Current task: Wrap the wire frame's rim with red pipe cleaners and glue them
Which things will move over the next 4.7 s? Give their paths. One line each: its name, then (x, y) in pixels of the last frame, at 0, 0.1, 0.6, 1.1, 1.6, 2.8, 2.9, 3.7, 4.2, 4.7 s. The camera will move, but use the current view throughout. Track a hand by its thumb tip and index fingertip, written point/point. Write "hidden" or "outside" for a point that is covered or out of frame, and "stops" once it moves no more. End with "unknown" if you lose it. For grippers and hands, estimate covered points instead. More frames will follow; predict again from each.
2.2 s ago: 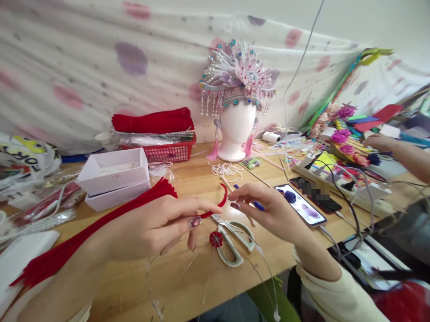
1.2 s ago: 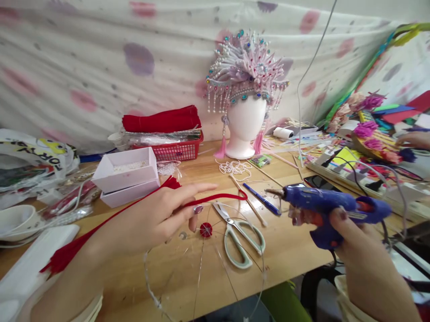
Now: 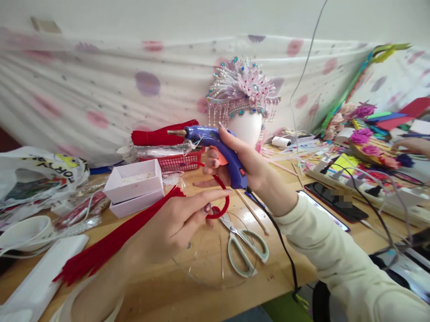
blue hot glue gun: (216, 143) (212, 146) (242, 136) (260, 184) (249, 184) (256, 186) (258, 186) (268, 189) (271, 192) (275, 195)
round wire frame with red center: (215, 240) (215, 240) (204, 226) (200, 209) (200, 210) (202, 210) (202, 210) (205, 209) (208, 207) (209, 207)
red pipe cleaner: (226, 202) (225, 202) (208, 184) (195, 168) (196, 168) (197, 169) (198, 168) (199, 170) stops
left hand: (206, 208)/(228, 195) (207, 210)/(230, 198) (195, 197)/(212, 179) (188, 185)/(202, 172) (189, 191)/(205, 174) (189, 189)/(206, 175) stops
right hand: (212, 126)/(212, 156) (208, 128)/(210, 157) (242, 118)/(236, 147) (256, 180)/(252, 206) (241, 185)/(245, 202) (249, 186)/(255, 204) (251, 186)/(255, 205) (256, 193)/(259, 214) (261, 193)/(263, 212) (261, 198)/(267, 213)

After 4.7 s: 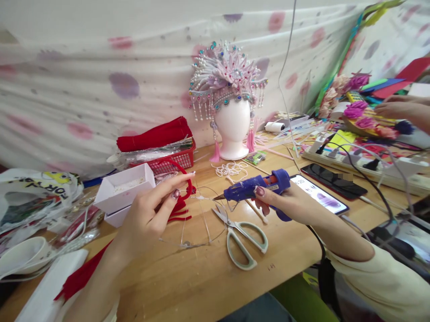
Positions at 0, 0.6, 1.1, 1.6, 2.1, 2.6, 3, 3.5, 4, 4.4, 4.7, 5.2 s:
blue hot glue gun: (260, 187) (262, 189) (262, 190) (276, 192) (276, 202) stops
round wire frame with red center: (198, 207) (198, 208) (198, 208) (195, 210) (191, 211) (191, 212) (185, 213) (187, 212) stops
red pipe cleaner: (184, 172) (185, 172) (185, 173) (185, 173) (184, 174) (204, 195) (206, 187) (208, 195) (208, 198) stops
left hand: (175, 190)/(191, 176) (177, 189)/(191, 176) (176, 191)/(191, 176) (175, 191)/(190, 175) (175, 193)/(192, 178) (181, 200)/(190, 184) (179, 199)/(175, 202) stops
right hand: (248, 192)/(259, 205) (251, 193)/(260, 208) (251, 194)/(260, 213) (267, 193)/(271, 205) (283, 193)/(289, 194) (213, 183)/(208, 189) (225, 184)/(225, 188) (225, 198)/(225, 204) (223, 207)/(225, 209) (221, 211)/(225, 209) (224, 211)/(228, 210) (220, 210)/(223, 208)

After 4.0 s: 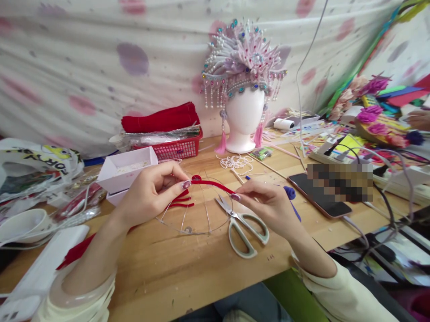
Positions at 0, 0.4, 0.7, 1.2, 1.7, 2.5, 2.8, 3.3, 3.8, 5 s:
round wire frame with red center: (198, 198) (198, 197) (199, 197) (198, 196) (204, 189) (210, 200) (207, 202) (208, 210) (222, 211) (197, 203)
red pipe cleaner: (219, 185) (219, 185) (219, 186) (218, 186) (220, 185) (237, 164) (234, 162) (234, 162) (213, 178) (168, 217)
left hand: (190, 184)/(187, 185) (188, 182)/(187, 185) (187, 181)/(187, 184) (188, 183)/(186, 184) (184, 181)/(182, 181) (192, 167)/(178, 169) (187, 167)/(173, 168) (188, 171)/(183, 166) (169, 173)/(172, 175) (180, 199)/(182, 181)
right hand: (233, 196)/(233, 199) (230, 200)/(233, 199) (233, 200)/(236, 200) (229, 199)/(231, 198) (236, 201)/(234, 199) (251, 176)/(248, 177) (248, 174)/(243, 176) (245, 167)/(241, 175) (237, 177)/(227, 180) (190, 186)/(173, 191)

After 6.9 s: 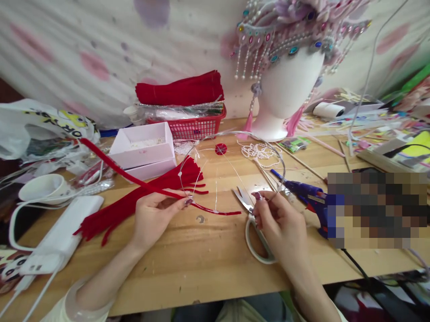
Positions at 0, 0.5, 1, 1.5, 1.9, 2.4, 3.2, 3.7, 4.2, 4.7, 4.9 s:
round wire frame with red center: (225, 165) (229, 166) (227, 167) (225, 164) (225, 164) (221, 167) (205, 160) (206, 167) stops
wooden stick with white tip: (264, 175) (264, 175) (264, 175) (264, 175) (264, 175) (264, 175) (264, 175) (258, 169) (254, 167) (303, 221) (328, 222)
left hand: (189, 197)/(188, 196) (196, 204)/(189, 200) (193, 205)/(188, 205) (193, 205)/(188, 197) (193, 205)/(188, 198) (192, 203)/(192, 206) (188, 199)/(183, 201) (191, 204)/(189, 208) stops
right hand: (258, 197)/(254, 200) (261, 198)/(256, 200) (258, 198)/(254, 200) (258, 201)/(253, 202) (257, 201)/(253, 200) (252, 201)/(246, 200) (285, 199)/(279, 196) (268, 188)/(261, 188) (266, 178)/(257, 176) (278, 179)/(271, 179) (282, 192)/(275, 196)

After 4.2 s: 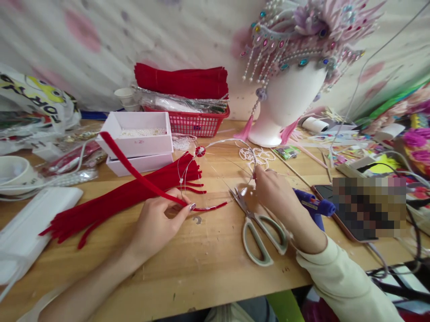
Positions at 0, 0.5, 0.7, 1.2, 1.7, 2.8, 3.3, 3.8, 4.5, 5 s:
round wire frame with red center: (208, 166) (210, 165) (209, 166) (210, 166) (210, 166) (208, 164) (215, 134) (284, 176) (298, 198) (278, 201)
red pipe cleaner: (155, 190) (152, 188) (151, 188) (152, 190) (154, 189) (155, 184) (142, 192) (225, 248) (259, 252) (220, 229)
wooden stick with white tip: (256, 170) (312, 229) (348, 235) (357, 203) (390, 185) (288, 201) (340, 256) outside outside outside
left hand: (190, 204)/(191, 211) (188, 202)/(191, 206) (188, 202)/(190, 208) (190, 202)/(190, 207) (189, 203)/(191, 208) (190, 199)/(186, 200) (196, 196)/(184, 195) (265, 251)/(230, 233) (277, 251)/(251, 236) (250, 229)/(229, 225)
right hand: (263, 182)/(254, 179) (280, 184)/(270, 183) (285, 197)/(276, 200) (291, 172)/(283, 183) (322, 144)/(300, 171) (255, 177)/(270, 177) (278, 201)/(296, 210) (338, 231)/(378, 255) (365, 226)/(390, 245) (342, 213)/(354, 227)

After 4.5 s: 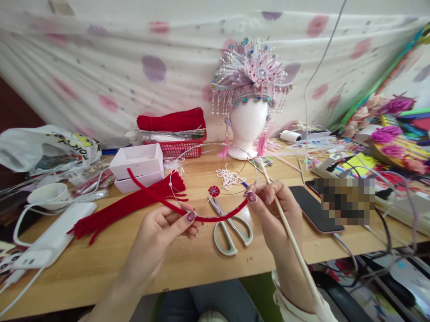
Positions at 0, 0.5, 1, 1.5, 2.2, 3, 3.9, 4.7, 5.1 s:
round wire frame with red center: (213, 183) (204, 187) (190, 186) (188, 188) (191, 191) (181, 199) (183, 172) (172, 192) (177, 194)
red pipe cleaner: (187, 215) (165, 203) (160, 205) (155, 201) (159, 203) (140, 171) (158, 177) (130, 229) (146, 242)
wooden stick with white tip: (291, 236) (283, 228) (274, 224) (275, 222) (270, 225) (274, 202) (263, 220) (243, 227) (240, 236)
left hand: (197, 213)/(193, 212) (183, 202)/(176, 204) (170, 198)/(165, 204) (168, 197)/(163, 200) (176, 192)/(172, 198) (181, 160)/(177, 169) (175, 176)/(162, 162) (168, 227)/(149, 217) (173, 235)/(164, 222)
right hand: (249, 195)/(267, 206) (242, 190)/(259, 201) (235, 185)/(254, 199) (234, 186)/(253, 199) (231, 187)/(250, 200) (222, 179)/(238, 186) (223, 191)/(245, 197) (225, 201)/(229, 212) (218, 211)/(208, 220)

